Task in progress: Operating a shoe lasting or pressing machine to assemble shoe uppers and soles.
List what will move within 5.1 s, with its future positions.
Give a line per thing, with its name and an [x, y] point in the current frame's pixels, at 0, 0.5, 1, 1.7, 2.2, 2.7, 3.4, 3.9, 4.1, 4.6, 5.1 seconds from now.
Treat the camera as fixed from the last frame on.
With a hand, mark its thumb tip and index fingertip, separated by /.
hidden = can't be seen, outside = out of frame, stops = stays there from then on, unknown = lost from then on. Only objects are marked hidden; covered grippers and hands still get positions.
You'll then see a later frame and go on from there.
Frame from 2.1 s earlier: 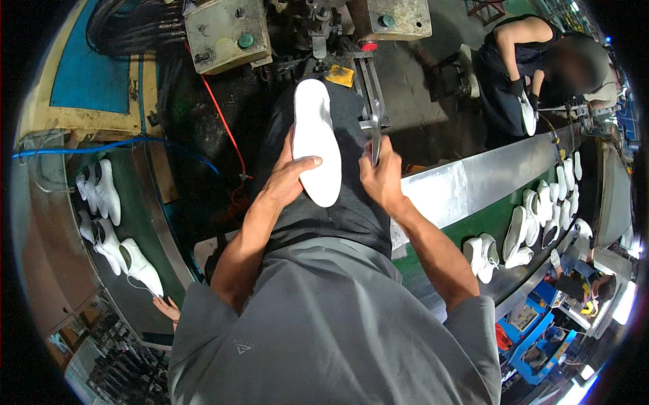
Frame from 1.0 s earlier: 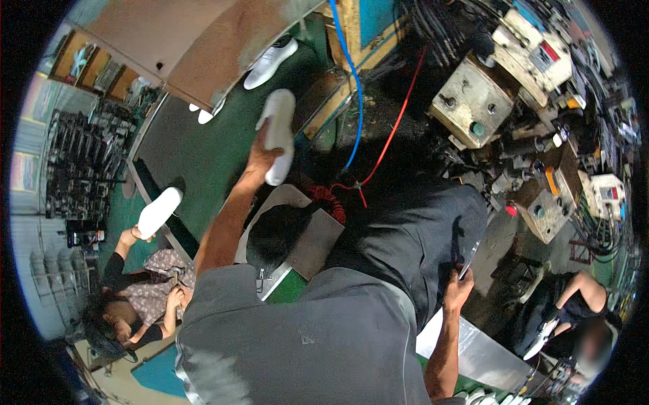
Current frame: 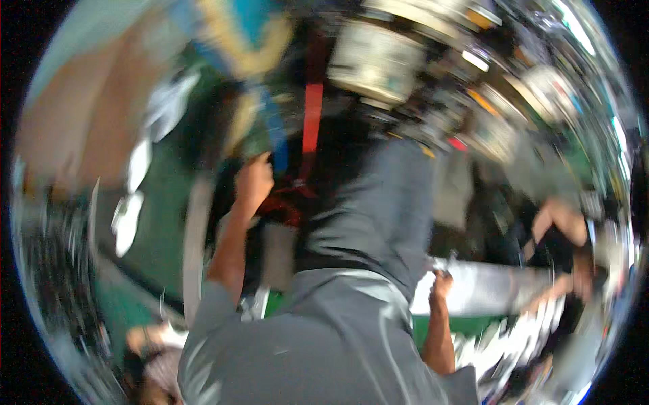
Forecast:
metal lasting pliers: [434, 269] [441, 296] stops
white lasted shoe: hidden [441, 352] [429, 344] [452, 246] [428, 247] [415, 243] [433, 249] [438, 225] [436, 221] [532, 109] [505, 51]
left hand: [266, 168]/[265, 157] [428, 226]/[438, 222] [435, 240]/[441, 237] [466, 192]/[473, 188] [440, 185]/[445, 177] [430, 183]/[435, 175] [442, 192]/[442, 187] [424, 173]/[425, 170] [415, 176]/[419, 165] [427, 138]/[427, 108] [389, 165]/[387, 144]
right hand: [442, 267]/[442, 269] [427, 316]/[439, 318] [416, 343]/[431, 350] [438, 252]/[446, 234] [458, 211]/[456, 199] [431, 198]/[440, 186] [435, 212]/[444, 200] [399, 271]/[414, 240] [401, 266]/[412, 236] [488, 165]/[504, 127] [477, 91]/[489, 64]

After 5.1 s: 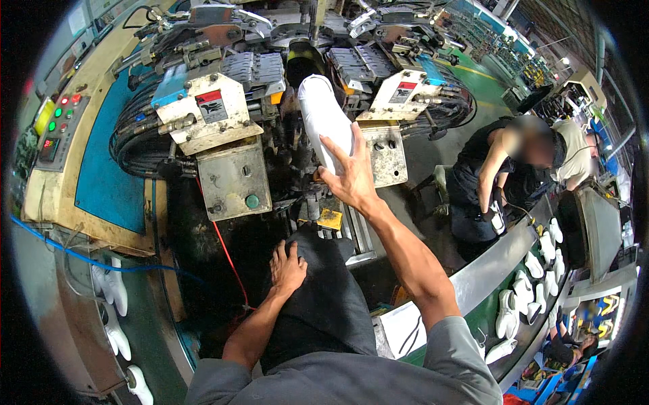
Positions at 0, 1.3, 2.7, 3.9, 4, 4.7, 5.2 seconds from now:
white lasted shoe: [324, 122] [310, 77] [332, 98] stops
white lasted shoe: [462, 367] [462, 367] [462, 367] [401, 302] [383, 297] [345, 317] [348, 319]
left hand: [303, 260]/[294, 243] [293, 263]/[287, 244] [280, 237]/[277, 218] [411, 303]/[407, 273] [393, 288]/[384, 262] [336, 274]/[337, 264] [333, 275]/[339, 262]
right hand: [327, 171]/[325, 138] [289, 117]/[294, 80] [407, 399]/[419, 404] [415, 311]/[407, 292] [383, 310]/[394, 285] [358, 287]/[360, 271] [353, 276]/[357, 272]

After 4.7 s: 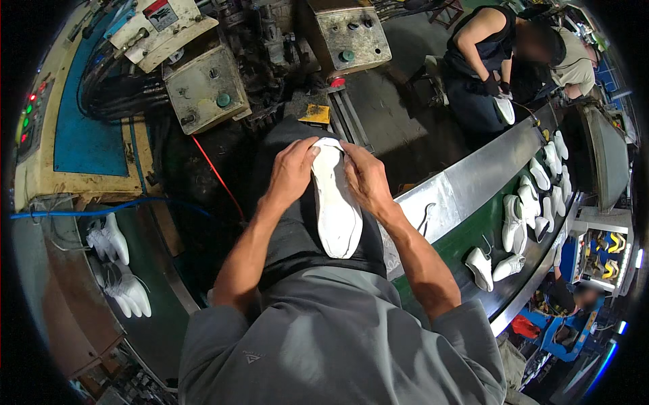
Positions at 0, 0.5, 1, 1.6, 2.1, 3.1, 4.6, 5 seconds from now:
white lasted shoe: outside outside outside outside outside outside [214, 152] [228, 173]
white lasted shoe: [336, 199] [336, 200] [333, 201] [333, 202] [330, 202] [328, 186] [275, 5] [268, 11]
left hand: [315, 147]/[315, 138] [313, 150]/[317, 134] [317, 145]/[317, 137] [319, 151]/[325, 141] [322, 163]/[319, 144] [302, 143]/[305, 138] [200, 176]/[210, 155] [220, 194]/[225, 170]
right hand: [344, 160]/[343, 142] [336, 147]/[340, 143] [336, 158]/[338, 141] [331, 164]/[338, 145] [341, 170]/[337, 157] [340, 234]/[328, 208] [271, 42]/[267, 17] [260, 62]/[257, 22]

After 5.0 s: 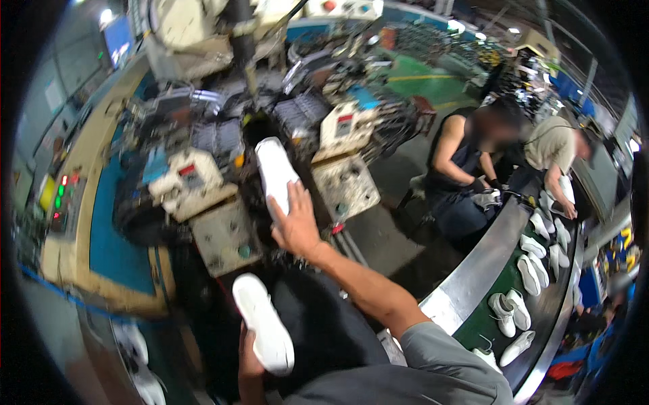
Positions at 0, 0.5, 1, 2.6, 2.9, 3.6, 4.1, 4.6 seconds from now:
white lasted shoe: [264, 322] [273, 300] [272, 268] outside stops
white lasted shoe: [278, 179] [268, 153] [260, 147] [266, 142] stops
white lasted shoe: [487, 359] [487, 359] [487, 359] [487, 359] [486, 369] [459, 360] [382, 340] [362, 345]
left hand: [253, 331]/[253, 312] [267, 312]/[261, 290] [278, 290]/[252, 265] [203, 356]/[199, 347] [320, 297]/[323, 283] [392, 322]/[398, 310] [350, 283]/[350, 273] [329, 294]/[332, 286]
right hand: [277, 228]/[272, 196] [264, 193]/[261, 164] [259, 166]/[257, 142] [367, 309]/[364, 304] [467, 357]/[474, 346] [448, 363]/[461, 357] [361, 329]/[366, 308] [333, 304]/[338, 288]

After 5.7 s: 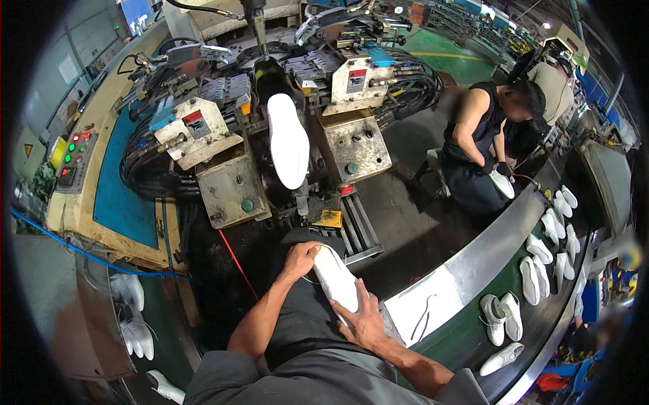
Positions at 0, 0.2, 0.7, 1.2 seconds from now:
white lasted shoe: [288, 140] [288, 140] [279, 142] [225, 269]
white lasted shoe: [338, 283] [341, 276] [305, 135] [263, 122]
left hand: [318, 246]/[321, 244] [305, 236]/[306, 228] [266, 139]/[271, 129] [208, 279]/[221, 260]
right hand: [342, 325]/[333, 303] [346, 321]/[340, 299] [330, 211]/[324, 178] [289, 169]/[282, 140]

